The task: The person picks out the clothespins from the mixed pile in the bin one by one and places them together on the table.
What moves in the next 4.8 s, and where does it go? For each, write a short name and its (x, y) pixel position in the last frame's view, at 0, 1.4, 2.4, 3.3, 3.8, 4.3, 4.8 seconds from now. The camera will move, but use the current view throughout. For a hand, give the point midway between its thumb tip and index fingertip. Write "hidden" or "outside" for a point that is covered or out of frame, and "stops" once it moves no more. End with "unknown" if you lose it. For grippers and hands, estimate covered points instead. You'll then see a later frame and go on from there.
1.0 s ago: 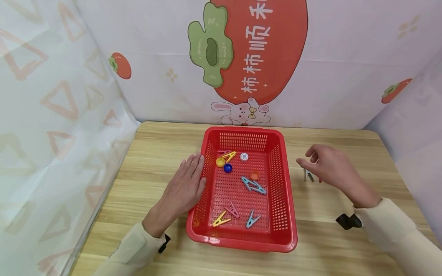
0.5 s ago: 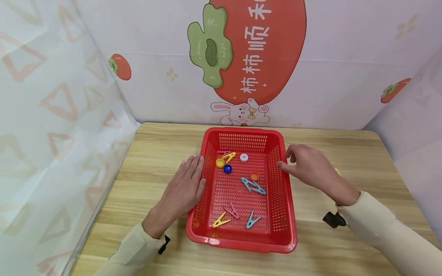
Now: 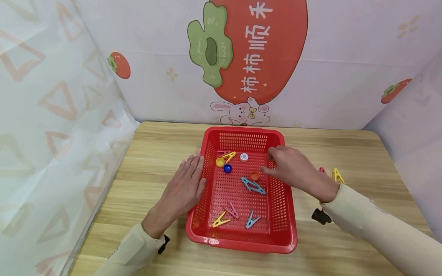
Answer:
light blue clothespin: (247, 183) (247, 183) hidden (243, 177) (252, 169) (271, 163) (293, 158)
right hand: (267, 168) (244, 184) (245, 183) (246, 182) (254, 176) (273, 172) (295, 167)

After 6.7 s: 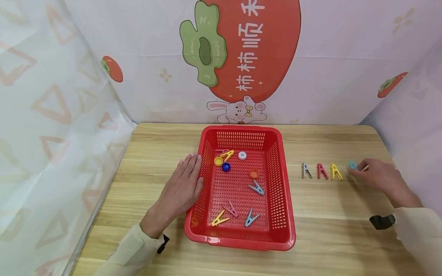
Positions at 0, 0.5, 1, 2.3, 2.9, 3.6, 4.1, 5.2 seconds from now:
right hand: (359, 173) (356, 175) (355, 175) (358, 170) (343, 160) (308, 148) (279, 150) (236, 181)

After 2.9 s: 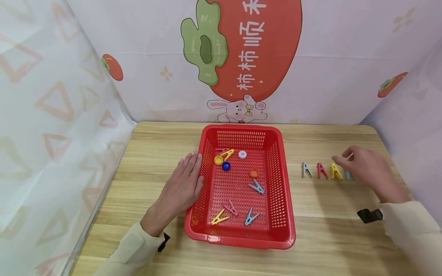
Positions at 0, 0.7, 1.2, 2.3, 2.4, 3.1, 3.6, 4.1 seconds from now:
right hand: (343, 160) (308, 147) (279, 150) (236, 180) (233, 182) (223, 200) (222, 205) (223, 209)

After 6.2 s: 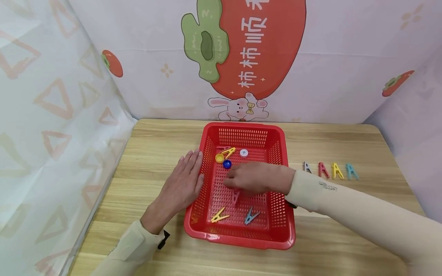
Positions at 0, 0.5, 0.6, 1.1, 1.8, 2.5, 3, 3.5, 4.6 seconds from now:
pink clothespin: (235, 197) (254, 178) (257, 176) (281, 167) (306, 173) (312, 182) (314, 187) (313, 189) (312, 191)
right hand: (232, 191) (257, 179) (262, 176) (288, 171) (313, 180) (317, 189) (317, 194) (316, 198) (314, 200)

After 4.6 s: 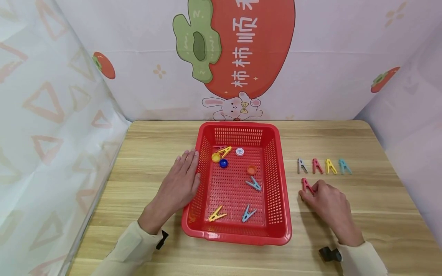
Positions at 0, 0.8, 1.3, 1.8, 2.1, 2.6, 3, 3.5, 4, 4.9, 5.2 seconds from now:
right hand: (310, 195) (319, 174) (291, 158) (261, 164) (247, 170) (231, 176) (221, 188) (217, 197) (215, 205) (217, 213) (217, 213)

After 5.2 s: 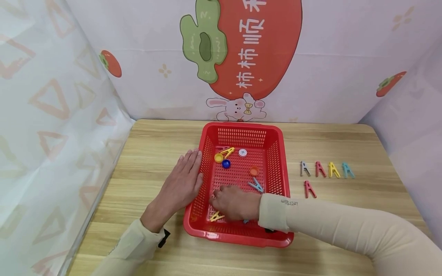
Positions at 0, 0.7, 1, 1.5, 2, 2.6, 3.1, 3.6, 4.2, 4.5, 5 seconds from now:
yellow clothespin: (217, 217) (217, 211) (222, 206) (231, 197) (242, 188) (259, 179) (278, 172) (297, 171) (314, 174) (318, 178) (324, 182)
right hand: (219, 213) (220, 208) (223, 205) (234, 197) (245, 194) (263, 186) (284, 182) (302, 180) (318, 184) (322, 187) (328, 191)

